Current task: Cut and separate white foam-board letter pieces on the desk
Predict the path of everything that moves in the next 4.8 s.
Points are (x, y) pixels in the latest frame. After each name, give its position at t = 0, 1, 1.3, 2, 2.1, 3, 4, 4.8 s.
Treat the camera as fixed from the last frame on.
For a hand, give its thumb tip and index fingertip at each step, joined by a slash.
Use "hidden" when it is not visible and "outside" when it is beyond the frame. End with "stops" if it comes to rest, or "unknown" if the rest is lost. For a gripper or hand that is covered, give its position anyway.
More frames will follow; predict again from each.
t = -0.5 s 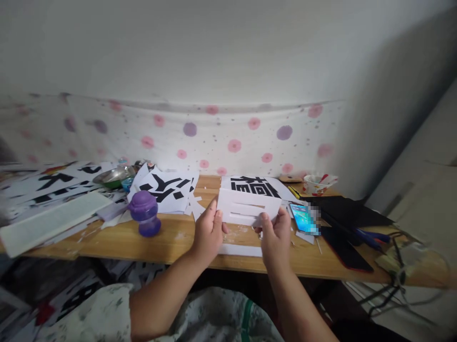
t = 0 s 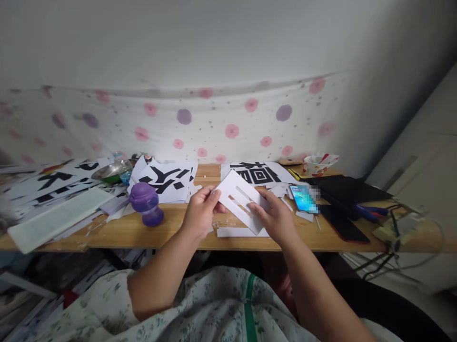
white foam-board piece with two slots: (241, 200) (235, 205) (243, 202) (236, 200) (237, 198) (237, 203) (240, 215) (238, 210)
left hand: (223, 190)/(224, 192) (224, 195)/(220, 194) (243, 207)/(239, 204) (241, 197)/(236, 193) (241, 197)/(236, 194) (238, 203)/(237, 198) (225, 205)/(233, 209) (243, 204)/(238, 199)
right hand: (249, 203)/(250, 193) (242, 207)/(242, 200) (249, 206)/(249, 200) (244, 230)/(252, 196) (244, 231)/(252, 196) (266, 229)/(261, 202) (251, 213)/(245, 202) (252, 223)/(252, 201)

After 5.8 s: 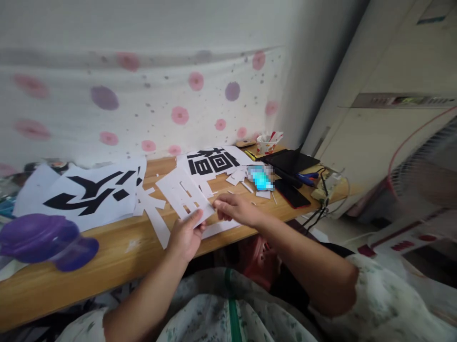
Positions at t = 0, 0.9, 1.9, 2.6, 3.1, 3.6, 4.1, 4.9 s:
white foam-board piece with two slots: (186, 196) (180, 185) (211, 207) (219, 208) (229, 217) (235, 224) (234, 225) (238, 233)
black utility knife: hidden (271, 160) (243, 222) (248, 227) (253, 217) (256, 212) (258, 220) (259, 204)
left hand: (206, 209)/(200, 205) (197, 191)/(193, 188) (228, 231)/(223, 216) (238, 242)/(232, 227) (247, 246)/(243, 236) (250, 257)/(248, 247) (249, 256)/(245, 246) (256, 270)/(254, 254)
right hand: (215, 201)/(218, 211) (272, 163)/(276, 164) (240, 222)/(237, 221) (243, 223)/(243, 222) (248, 211)/(249, 213) (251, 206)/(251, 207) (251, 213)/(252, 215) (256, 200)/(254, 201)

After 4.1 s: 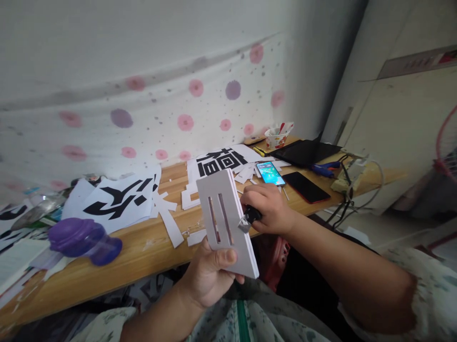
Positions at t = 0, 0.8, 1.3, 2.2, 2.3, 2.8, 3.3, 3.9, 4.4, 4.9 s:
white foam-board piece with two slots: (224, 222) (228, 230) (231, 233) (230, 227) (230, 222) (228, 234) (197, 207) (193, 193) (192, 190) (203, 188)
black utility knife: (250, 216) (254, 200) (254, 203) (262, 188) (258, 189) (247, 201) (271, 169) (290, 165) hidden hidden
left hand: (236, 252)/(237, 243) (242, 266)/(246, 251) (242, 266)/(247, 251) (242, 251)/(238, 236) (242, 247)/(236, 233) (226, 223)/(228, 218) (196, 196)/(193, 195) (190, 188)/(191, 185) (187, 183)/(192, 181) (182, 181)/(185, 188)
right hand: (242, 209)/(244, 212) (251, 196)/(248, 197) (249, 199)/(251, 202) (247, 178)/(245, 180) (243, 183)/(236, 178) (228, 196)/(233, 196) (265, 175)/(268, 171) (287, 169)/(290, 163) (204, 191)/(202, 181) (214, 187)/(209, 181)

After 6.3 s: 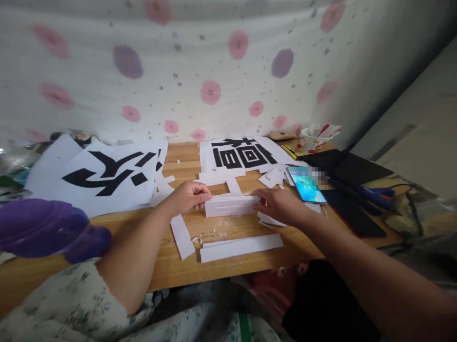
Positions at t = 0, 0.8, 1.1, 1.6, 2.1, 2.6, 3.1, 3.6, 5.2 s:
white foam-board piece with two slots: (232, 205) (235, 201) (241, 195) (245, 195) (246, 197) (238, 194) (222, 192) (212, 209) (220, 219)
left hand: (213, 197)/(210, 201) (216, 198)/(211, 200) (222, 204)/(213, 210) (226, 201)/(216, 209) (230, 203)/(219, 214) (227, 198)/(223, 175) (225, 205)/(208, 165) (190, 164)/(192, 164) (199, 206)/(197, 211)
right hand: (257, 207)/(253, 199) (257, 199)/(264, 205) (265, 189)/(275, 201) (277, 193)/(271, 180) (275, 194)/(269, 188) (267, 213)/(257, 206) (233, 224)/(231, 186) (229, 226)/(223, 198) (236, 231)/(226, 211)

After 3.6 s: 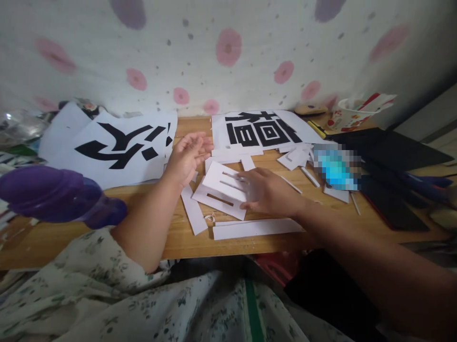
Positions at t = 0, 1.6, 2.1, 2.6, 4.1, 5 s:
white foam-board piece with two slots: (225, 188) (234, 199) (241, 198) stops
white foam-board rectangular frame: (228, 163) (228, 163) (228, 163) (228, 163) (241, 160) (254, 157)
left hand: (204, 136)/(206, 137) (211, 184)/(209, 189) (222, 181)/(220, 176) (226, 183)/(223, 179) (217, 164)/(215, 168) (216, 163)/(221, 158)
right hand: (243, 206)/(238, 177) (251, 212)/(241, 191) unknown

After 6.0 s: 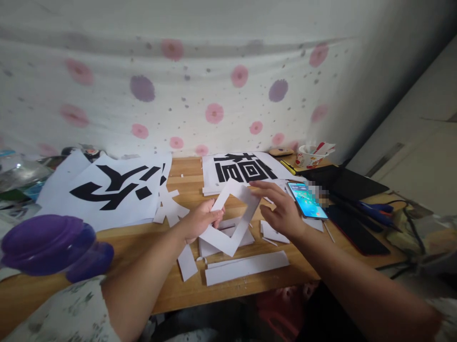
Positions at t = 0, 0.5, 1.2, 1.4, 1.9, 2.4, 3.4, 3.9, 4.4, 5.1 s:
white foam-board rectangular frame: (230, 217) (233, 220) (226, 207) (226, 205) (229, 203) (232, 207) (227, 210) (223, 206) (226, 205) (226, 200)
left hand: (226, 212)/(223, 213) (229, 207)/(227, 217) (220, 198)/(217, 209) (218, 195)/(216, 205) (221, 202)/(222, 212) (224, 201)/(223, 209) (219, 196)/(217, 210) (211, 191)/(213, 207) (213, 194)/(218, 206) (223, 211)/(221, 214)
right hand: (258, 203)/(247, 194) (248, 201)/(240, 181) (233, 227)/(233, 229) (236, 227)/(232, 225) (235, 214)/(239, 201) (242, 213)/(241, 207) (235, 212)/(238, 212) (237, 209)/(233, 208) (239, 209)/(236, 210) (243, 217)/(247, 221)

